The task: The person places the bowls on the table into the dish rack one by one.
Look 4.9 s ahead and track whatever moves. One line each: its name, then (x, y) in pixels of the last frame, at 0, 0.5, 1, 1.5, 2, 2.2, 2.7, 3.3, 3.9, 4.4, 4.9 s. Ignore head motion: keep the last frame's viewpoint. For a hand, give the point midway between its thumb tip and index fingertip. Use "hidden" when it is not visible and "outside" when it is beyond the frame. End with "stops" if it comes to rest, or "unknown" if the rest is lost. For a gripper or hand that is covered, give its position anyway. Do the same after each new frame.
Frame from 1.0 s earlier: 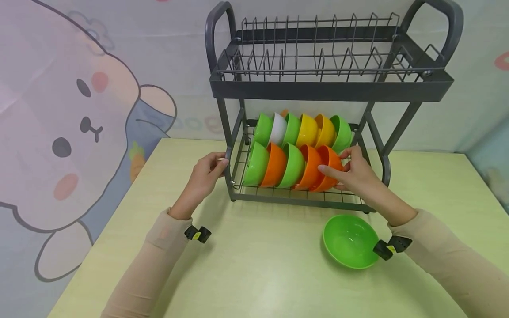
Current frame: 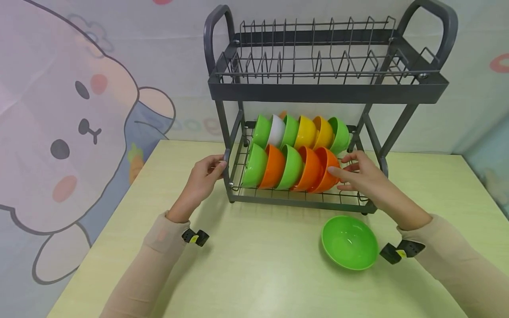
left hand: (227, 160) (225, 160) (232, 172) (245, 184) (261, 197) (270, 204) (290, 214) (311, 222) (320, 223) stops
right hand: (329, 166) (341, 166) (351, 173) (363, 180) (373, 191) (377, 195) (377, 203) (378, 210) (381, 213) (382, 216) (384, 220)

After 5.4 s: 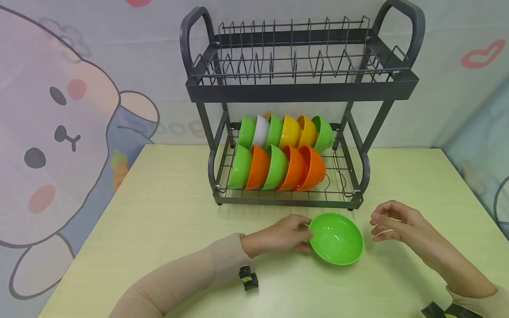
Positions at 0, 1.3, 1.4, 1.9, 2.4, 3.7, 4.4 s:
green plastic bowl: (336, 238) (336, 238) (337, 238) (339, 239) (341, 240) (343, 218) (348, 200)
left hand: (310, 226) (309, 223) (309, 223) (311, 223) (311, 224) (290, 208) (232, 187)
right hand: (366, 214) (353, 215) (352, 215) (348, 216) (345, 221) (353, 209) (360, 193)

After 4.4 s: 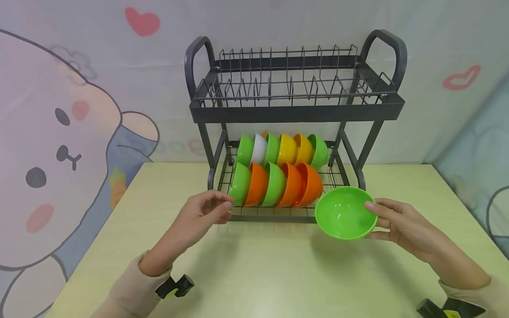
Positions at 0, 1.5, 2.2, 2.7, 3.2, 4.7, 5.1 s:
green plastic bowl: (346, 213) (345, 187) (338, 185) (332, 186) (328, 185) stops
left hand: (232, 201) (207, 180) (209, 180) (211, 180) (211, 179) (212, 180) (203, 180)
right hand: (357, 206) (348, 175) (331, 175) (323, 177) (319, 176) (327, 179) (334, 198)

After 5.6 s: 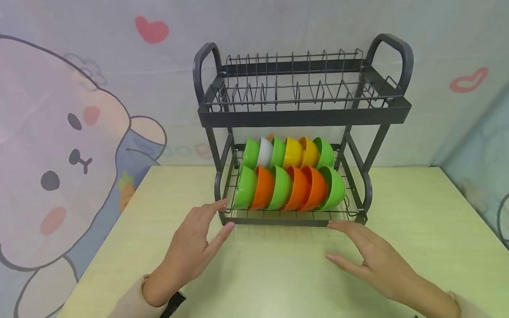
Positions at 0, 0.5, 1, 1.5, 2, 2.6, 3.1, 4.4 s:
left hand: (231, 211) (258, 253) (265, 267) unknown
right hand: (322, 234) (313, 259) (312, 271) unknown

